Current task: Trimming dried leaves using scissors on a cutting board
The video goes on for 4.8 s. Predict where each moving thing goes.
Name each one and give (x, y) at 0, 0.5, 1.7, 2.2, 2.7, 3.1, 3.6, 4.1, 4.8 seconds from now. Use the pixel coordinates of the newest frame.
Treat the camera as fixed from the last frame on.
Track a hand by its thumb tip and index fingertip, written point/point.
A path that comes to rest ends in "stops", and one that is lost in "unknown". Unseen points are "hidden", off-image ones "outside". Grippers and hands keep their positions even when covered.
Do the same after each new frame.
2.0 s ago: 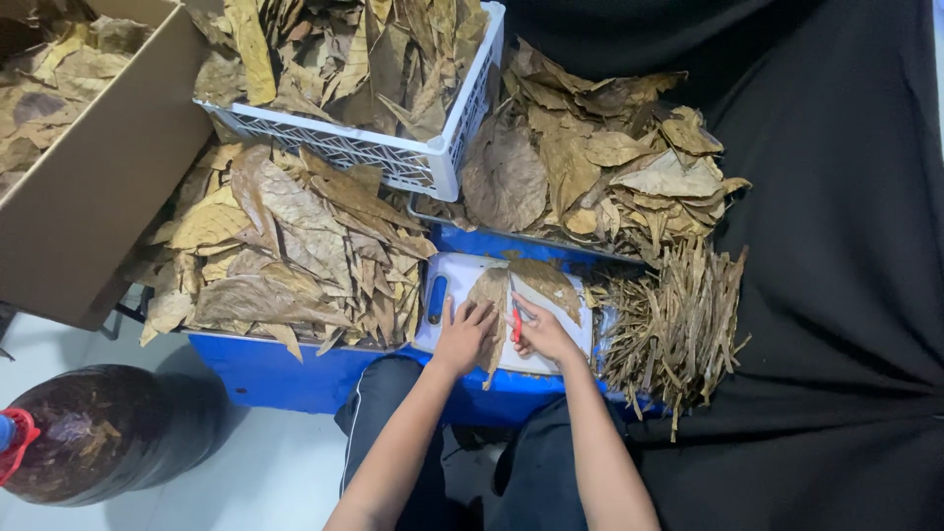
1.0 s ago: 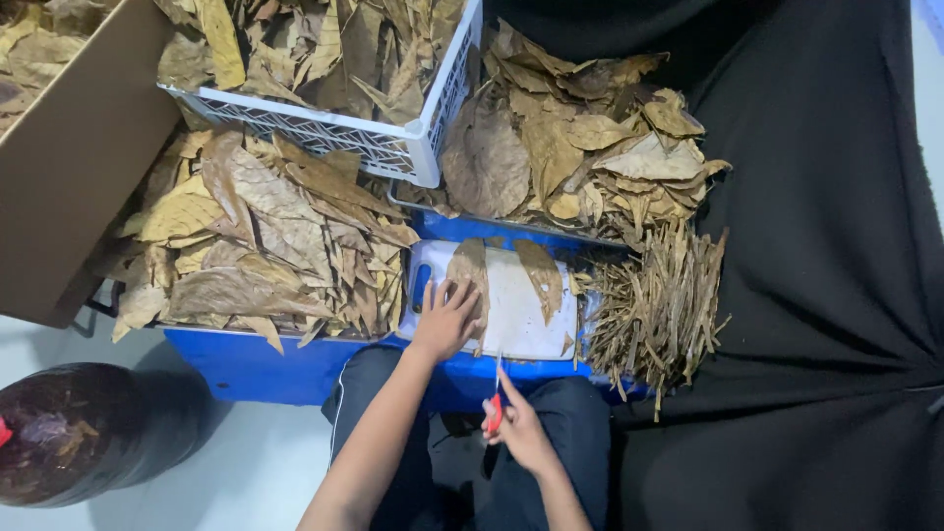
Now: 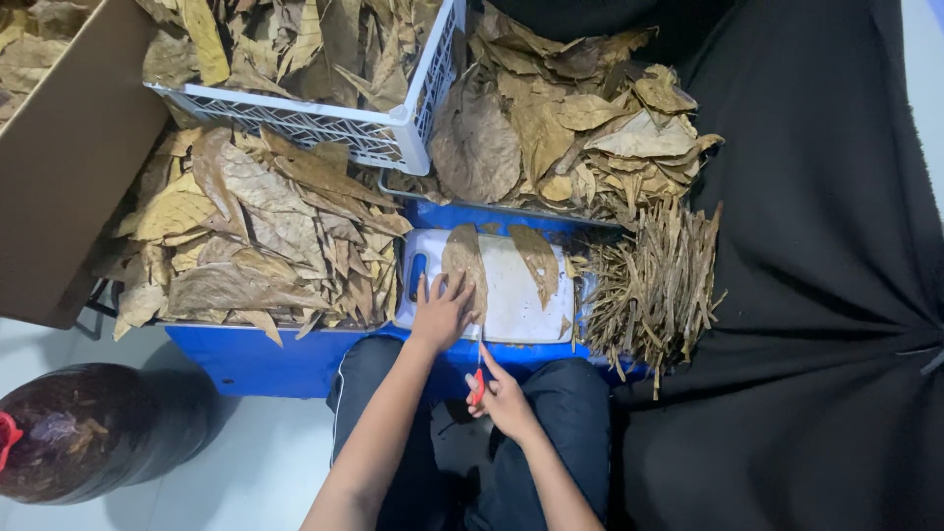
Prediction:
red-handled scissors: (479, 372) (480, 364) (482, 354) stops
left hand: (473, 314)/(470, 281) (473, 314)/(471, 287) (472, 313)/(472, 292) (471, 316)/(474, 291) (468, 321)/(475, 296) stops
right hand: (470, 383)/(480, 345) (467, 370)/(480, 341) (469, 361)/(483, 334) (471, 361)/(486, 331) (471, 365)/(483, 335) (473, 360)/(484, 329) stops

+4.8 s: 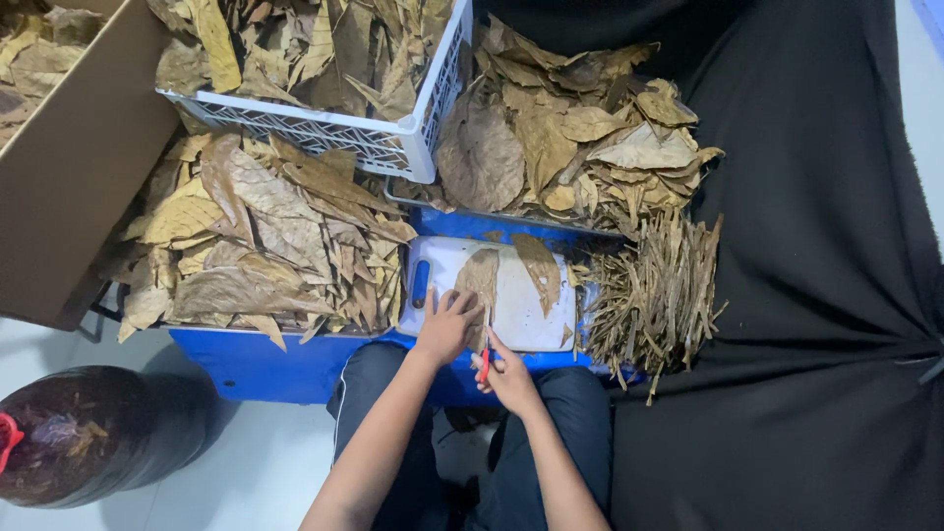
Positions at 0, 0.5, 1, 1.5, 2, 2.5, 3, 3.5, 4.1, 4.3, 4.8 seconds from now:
red-handled scissors: (485, 354) (486, 345) (485, 355) (489, 336) (487, 345) (487, 336) (488, 326) (487, 341) (489, 312) (490, 311) (495, 325)
right hand: (475, 360)/(488, 333) (476, 350)/(488, 323) (474, 362)/(489, 333) (479, 338)/(492, 311) (477, 354)/(490, 326) (477, 341)/(489, 315) (478, 332)/(491, 306) (477, 347)/(490, 319) (479, 317)/(493, 290) (480, 317)/(493, 292) (485, 328)/(499, 301)

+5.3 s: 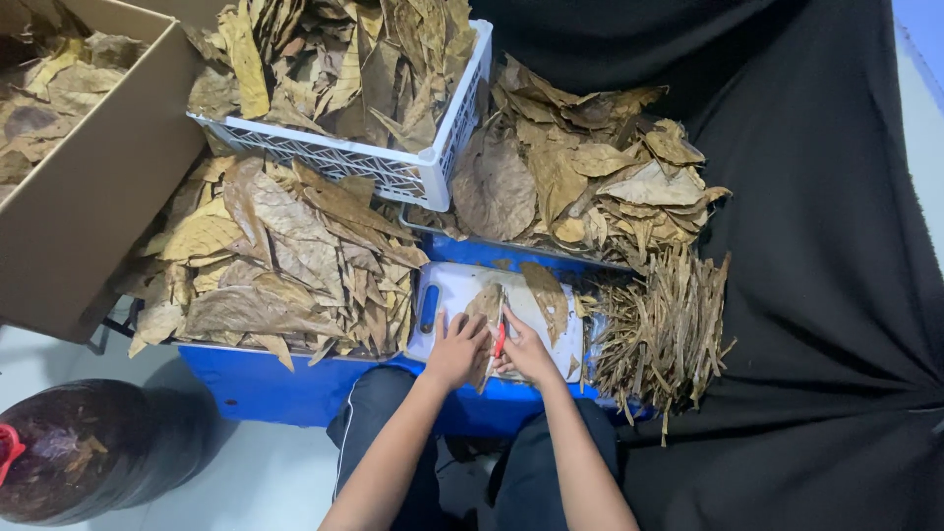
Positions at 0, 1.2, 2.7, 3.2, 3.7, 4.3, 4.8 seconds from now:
red-handled scissors: (500, 330) (500, 326) (510, 318) (527, 360) stops
thin leaf midrib: (490, 369) (490, 369) (515, 326) (509, 320) stops
left hand: (483, 354)/(486, 329) (483, 352)/(485, 328) (499, 362)/(488, 323) (506, 378)/(509, 335) (502, 379)/(509, 338) (513, 330)/(525, 299) (515, 316)/(526, 284)
right hand: (493, 330)/(506, 308) (492, 330)/(504, 304) (507, 328)/(510, 299) (522, 381)/(524, 350) (529, 380)/(528, 352) (522, 345)/(533, 319) (522, 344)/(536, 313)

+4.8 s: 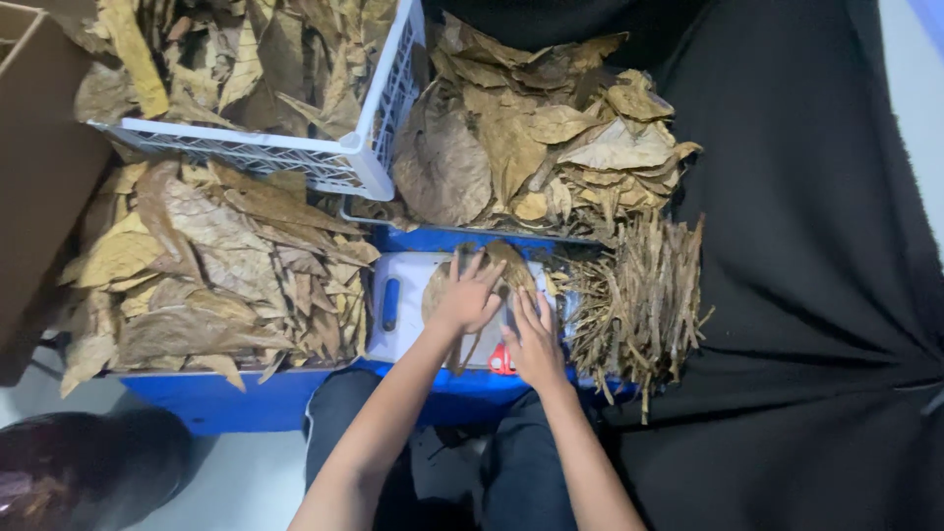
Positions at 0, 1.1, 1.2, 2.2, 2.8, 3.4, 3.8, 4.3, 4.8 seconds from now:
dried brown leaf, trimmed to a half: (437, 296) (437, 296) (437, 296) (283, 203) hidden hidden hidden hidden hidden
thin leaf midrib: (478, 336) (478, 336) (478, 336) (478, 336) (478, 336) (479, 303) (546, 302) (703, 238) hidden
left hand: (494, 300)/(503, 265) (276, 244)/(222, 208) (365, 312)/(346, 270) (288, 243)/(252, 204) (384, 303)/(377, 261) (484, 349)/(491, 311) (524, 333)/(533, 299) (670, 291)/(678, 252) (623, 303)/(639, 261)
right hand: (502, 329)/(515, 296) (404, 351)/(410, 307) (428, 377)/(430, 336) (306, 311)/(317, 266) (450, 389)/(466, 347) (458, 397)/(480, 362) (500, 393)/(527, 351) (637, 326)/(677, 301) (589, 356)/(618, 323)

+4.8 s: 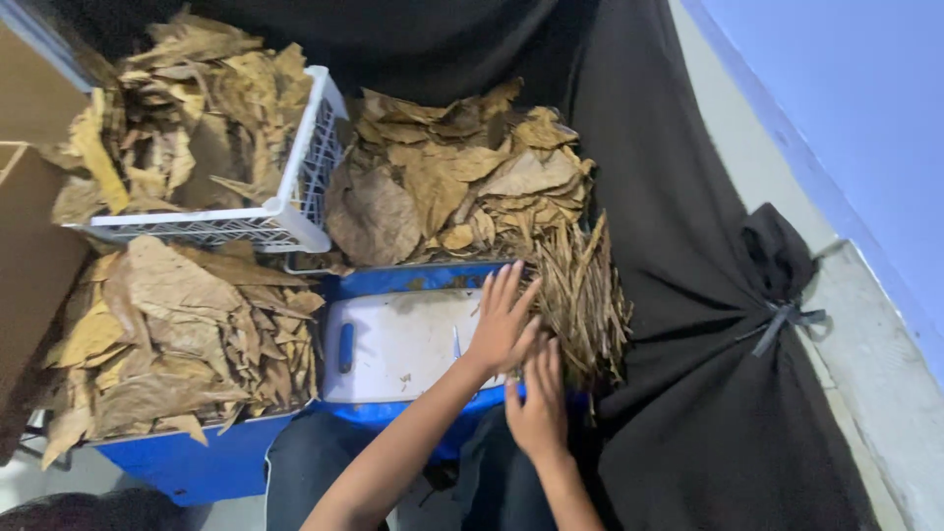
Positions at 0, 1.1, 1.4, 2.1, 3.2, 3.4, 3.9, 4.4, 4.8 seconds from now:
red-handled scissors: (457, 347) (457, 347) (458, 353) (461, 368) (463, 378) (445, 399) (447, 398) (445, 384) (441, 381)
whole oval tan dried leaf: (434, 190) (443, 196) (427, 269) (376, 351) stops
left hand: (534, 320)/(540, 278) (428, 249)/(440, 229) (406, 361)/(414, 315) (422, 403)/(419, 364) (430, 400)/(418, 354) stops
right hand: (510, 376)/(528, 338) (439, 266)/(436, 241) (439, 370)/(439, 336) (456, 386)/(452, 370) (451, 398)/(461, 388) (440, 418)/(446, 397) (434, 407)/(446, 391) (437, 397)/(446, 359) (437, 395)/(450, 353)

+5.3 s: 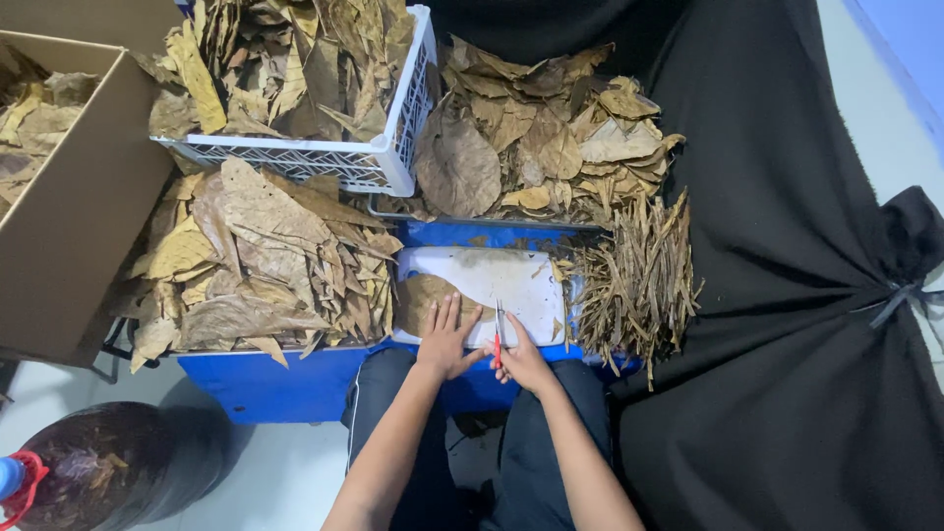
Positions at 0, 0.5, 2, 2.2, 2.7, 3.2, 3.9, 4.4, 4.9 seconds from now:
red-handled scissors: (497, 339) (501, 340) (503, 340) (503, 353) (519, 324) (504, 313) (578, 288) (664, 264) (530, 361)
left hand: (491, 352)/(479, 309) (491, 353)/(479, 309) (489, 357)/(479, 309) (486, 359)/(480, 312) (478, 346)/(476, 316) (476, 345)/(474, 318) (564, 326)/(570, 279) (642, 295)/(658, 249) (468, 331)/(457, 298)
right hand: (489, 345)/(509, 315) (492, 346)/(509, 317) (490, 352)/(511, 316) (489, 357)/(515, 322) (505, 341)/(523, 315) (511, 330)/(510, 307) (580, 299)/(583, 273) (660, 272)/(675, 251) (520, 365)/(521, 358)

